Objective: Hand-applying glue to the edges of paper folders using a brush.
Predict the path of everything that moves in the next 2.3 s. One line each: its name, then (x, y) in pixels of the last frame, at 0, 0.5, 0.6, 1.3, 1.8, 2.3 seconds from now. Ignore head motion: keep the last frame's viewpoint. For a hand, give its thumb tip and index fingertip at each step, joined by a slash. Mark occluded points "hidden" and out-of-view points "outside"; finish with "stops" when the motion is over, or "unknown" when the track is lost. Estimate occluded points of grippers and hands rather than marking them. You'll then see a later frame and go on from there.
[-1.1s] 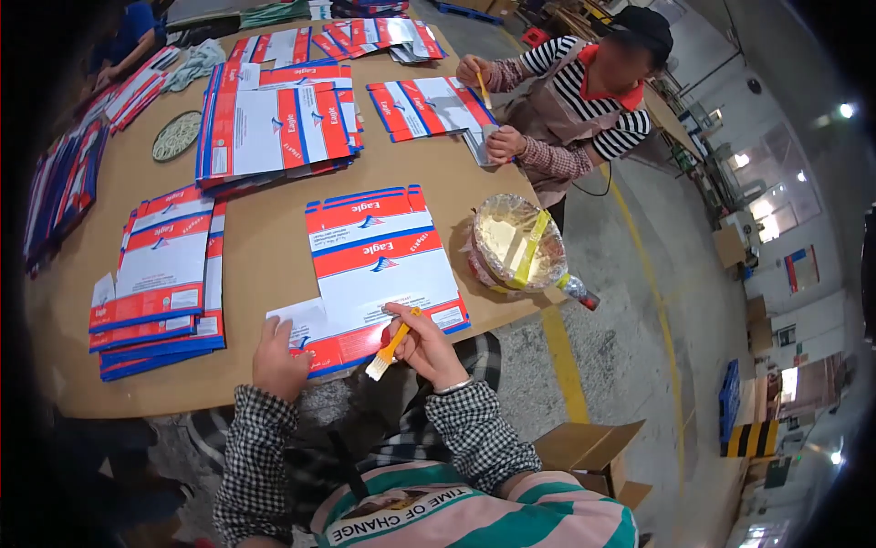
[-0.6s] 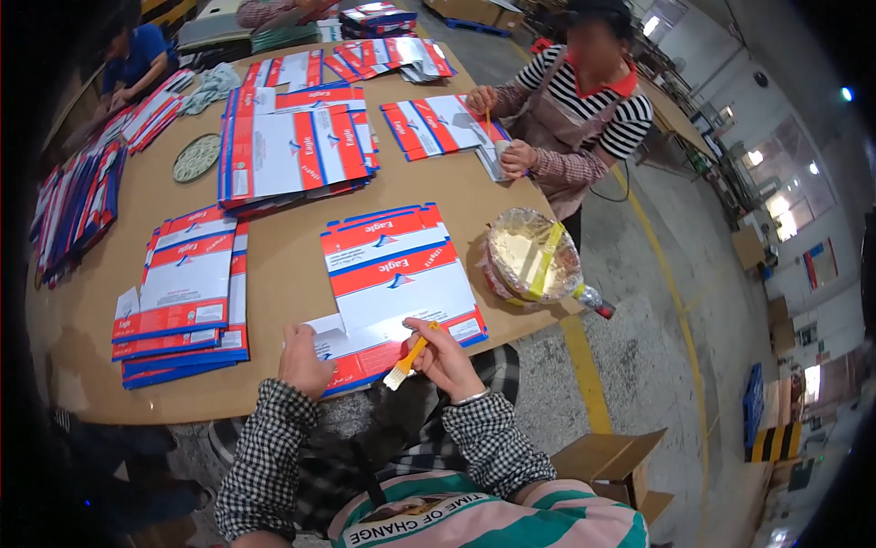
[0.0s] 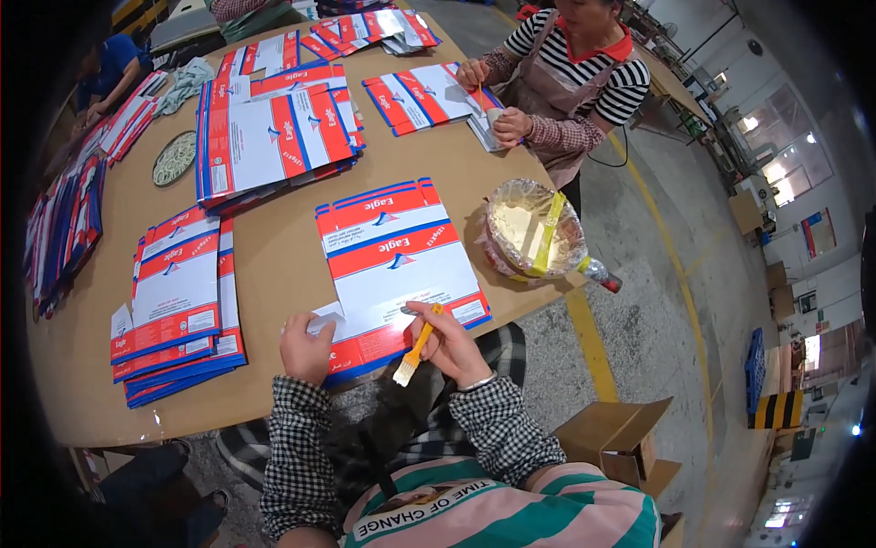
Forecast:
yellow-handled glue brush: (418, 345) (422, 345) (422, 343) (423, 308) (388, 288) (391, 290)
left hand: (330, 327)/(316, 320) (330, 313)/(322, 326) (329, 304)/(326, 323) (331, 309)/(329, 316) (333, 324)/(331, 323) (332, 326)/(328, 322)
right hand: (432, 309)/(408, 306) (433, 308)/(410, 305) (433, 308)/(410, 305) (451, 274)/(427, 275) (415, 261)/(399, 266) (421, 260)/(401, 263)

